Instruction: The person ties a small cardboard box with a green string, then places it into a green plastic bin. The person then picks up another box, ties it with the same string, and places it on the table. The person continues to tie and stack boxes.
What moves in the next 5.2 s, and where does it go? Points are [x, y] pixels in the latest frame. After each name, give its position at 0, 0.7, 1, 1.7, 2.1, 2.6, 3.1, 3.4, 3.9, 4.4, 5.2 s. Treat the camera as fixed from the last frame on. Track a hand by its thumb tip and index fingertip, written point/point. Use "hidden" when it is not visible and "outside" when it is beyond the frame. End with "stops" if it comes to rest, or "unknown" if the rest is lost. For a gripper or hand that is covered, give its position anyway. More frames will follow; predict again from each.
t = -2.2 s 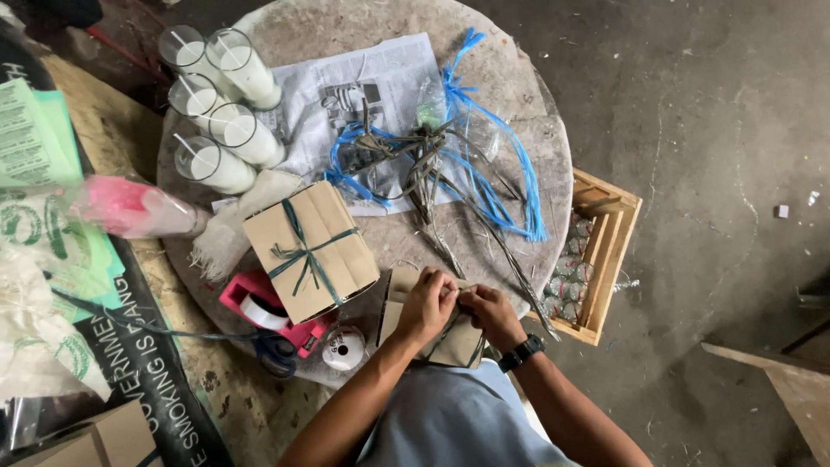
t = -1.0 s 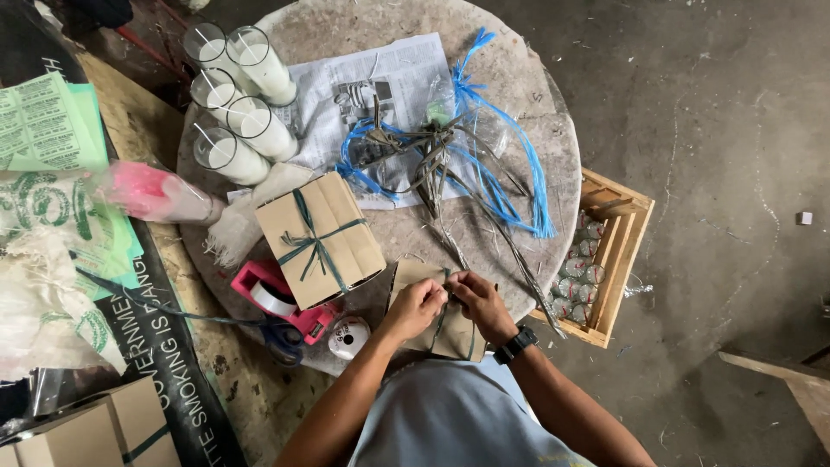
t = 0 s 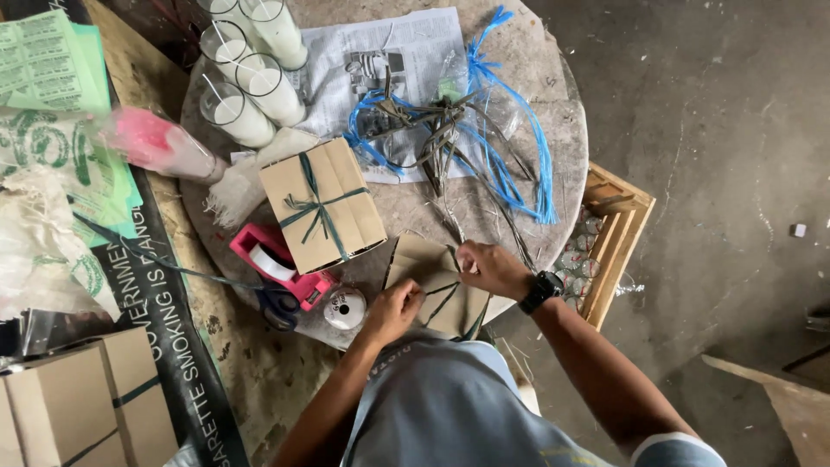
small cardboard box: [437, 288] [434, 287] [431, 289] [430, 286] [434, 293] [432, 289] [436, 292] [437, 297] [434, 303] [437, 292] [501, 297]
dark green string: [455, 282] [442, 270] [443, 267] [445, 264] [444, 272] [438, 282] [419, 295] [421, 300] [417, 305] [435, 288] [520, 316]
left hand: [421, 296]/[420, 296] [434, 301]/[433, 309] [435, 314]/[434, 322] [440, 304]/[439, 307] [440, 315]/[437, 317] [439, 305]/[445, 316] [397, 312]/[407, 320] [393, 323]/[402, 336] [393, 324]/[394, 338] [393, 344]/[386, 343] [458, 243]/[455, 249]
right hand: [462, 277]/[461, 260] [456, 260]/[457, 259] [455, 257]/[456, 257] [458, 242]/[460, 242] [465, 254]/[468, 253] [464, 276]/[467, 271] [458, 301]/[478, 284] [464, 306]/[471, 263] [456, 314]/[464, 268] [454, 302]/[462, 264] [536, 319]/[531, 257]

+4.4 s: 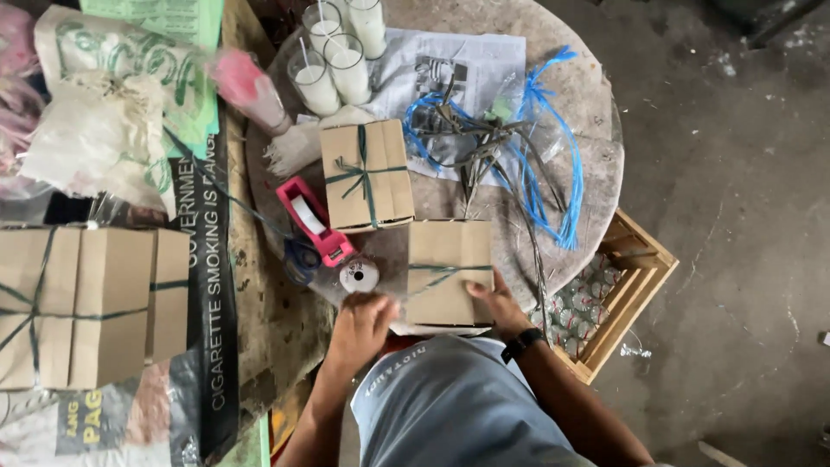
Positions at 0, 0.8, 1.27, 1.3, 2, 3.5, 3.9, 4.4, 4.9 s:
small cardboard box: [449, 274] [509, 277] [462, 268] [462, 266] [454, 270] [451, 274] [453, 270] [454, 274] [452, 279]
dark green string: [447, 270] [522, 296] [468, 276] [466, 274] [461, 275] [449, 277] [461, 274] [450, 283] [452, 289]
left hand: [398, 307]/[392, 304] [479, 231]/[475, 237] [474, 196]/[458, 201] [470, 205]/[455, 211] [433, 264]/[436, 261] [431, 256]/[434, 254] [465, 268]/[463, 271] [446, 289]/[444, 277] [448, 301]/[450, 301]
right hand: [463, 284]/[477, 257] [537, 297]/[543, 251] [474, 279]/[495, 240] [473, 280]/[495, 242] [488, 279]/[491, 262] [470, 284]/[474, 282] [446, 299]/[461, 302] [459, 297]/[464, 299] [455, 295]/[457, 293]

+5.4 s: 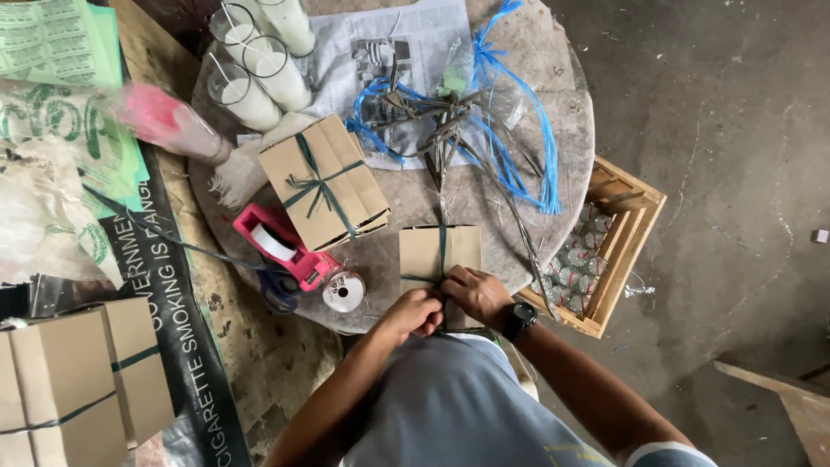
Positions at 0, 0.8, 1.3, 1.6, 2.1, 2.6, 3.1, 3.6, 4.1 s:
dark green string: [440, 284] [445, 273] [442, 254] [441, 253] [437, 239] [436, 244] [437, 249] [437, 259] [435, 267]
left hand: [439, 305]/[442, 309] [447, 294]/[445, 285] [444, 267]/[438, 266] [441, 258]/[437, 257] [440, 235]/[428, 238] [440, 235]/[426, 241] [430, 260]/[424, 261] [443, 282]/[431, 286] [439, 292]/[428, 299]
right hand: [447, 291]/[447, 291] [458, 239]/[455, 227] [446, 246]/[442, 222] [449, 247]/[441, 225] [444, 236]/[442, 233] [435, 261]/[438, 249] [438, 259]/[439, 252] [442, 275]/[437, 226] [445, 282]/[435, 228]

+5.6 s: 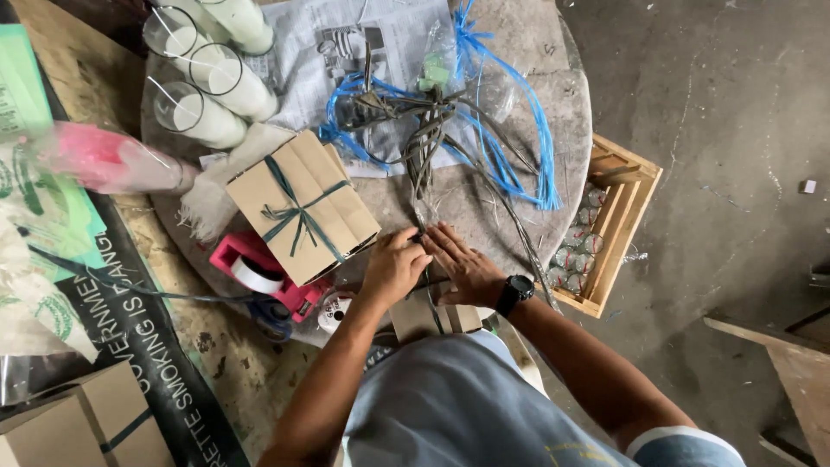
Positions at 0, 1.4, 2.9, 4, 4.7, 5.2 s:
left hand: [428, 254]/[421, 254] [420, 259]/[421, 248] [411, 273]/[407, 272] [421, 277]/[419, 270] [422, 273]/[424, 274] [420, 270]/[422, 266]
right hand: [440, 308]/[421, 239] [430, 281]/[436, 276] stops

